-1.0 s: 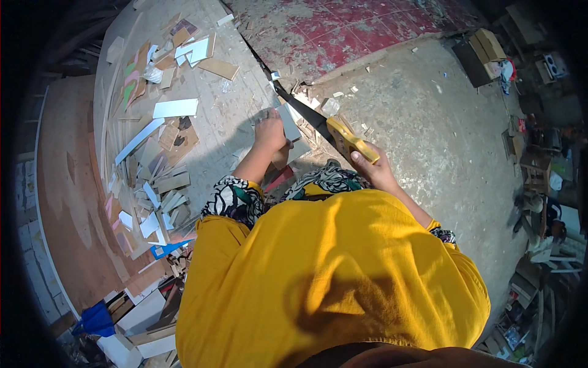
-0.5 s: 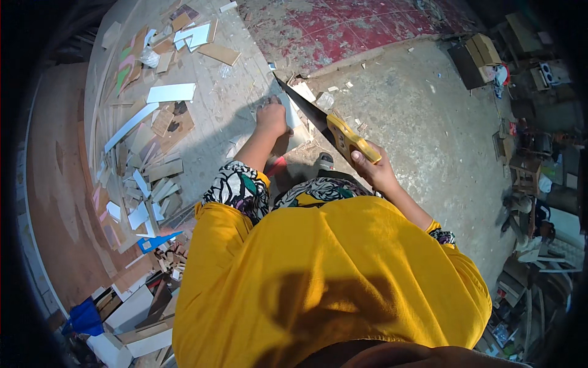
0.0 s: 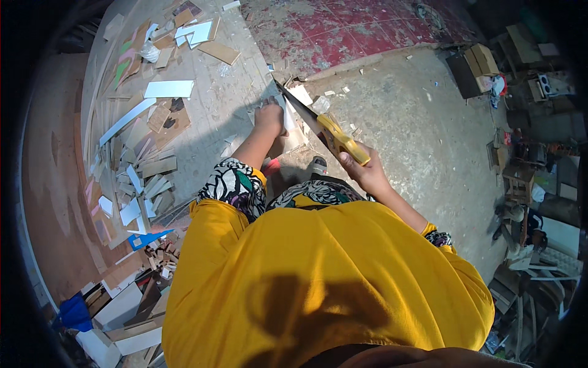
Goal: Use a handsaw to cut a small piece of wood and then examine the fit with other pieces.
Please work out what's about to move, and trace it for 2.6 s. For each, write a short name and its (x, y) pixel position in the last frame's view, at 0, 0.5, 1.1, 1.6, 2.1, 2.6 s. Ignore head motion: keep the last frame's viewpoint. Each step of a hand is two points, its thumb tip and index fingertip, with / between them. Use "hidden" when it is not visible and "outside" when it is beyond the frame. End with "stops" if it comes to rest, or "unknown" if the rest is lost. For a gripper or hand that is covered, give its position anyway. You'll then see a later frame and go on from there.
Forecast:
handsaw with yellow handle: (324, 129) (309, 111) (305, 109) (304, 111) (308, 115) (306, 108)
right hand: (340, 154)/(340, 155) (315, 132)/(318, 135) (312, 130)/(315, 130) (309, 131)/(313, 132) (313, 137)/(315, 135) (311, 128)/(315, 129)

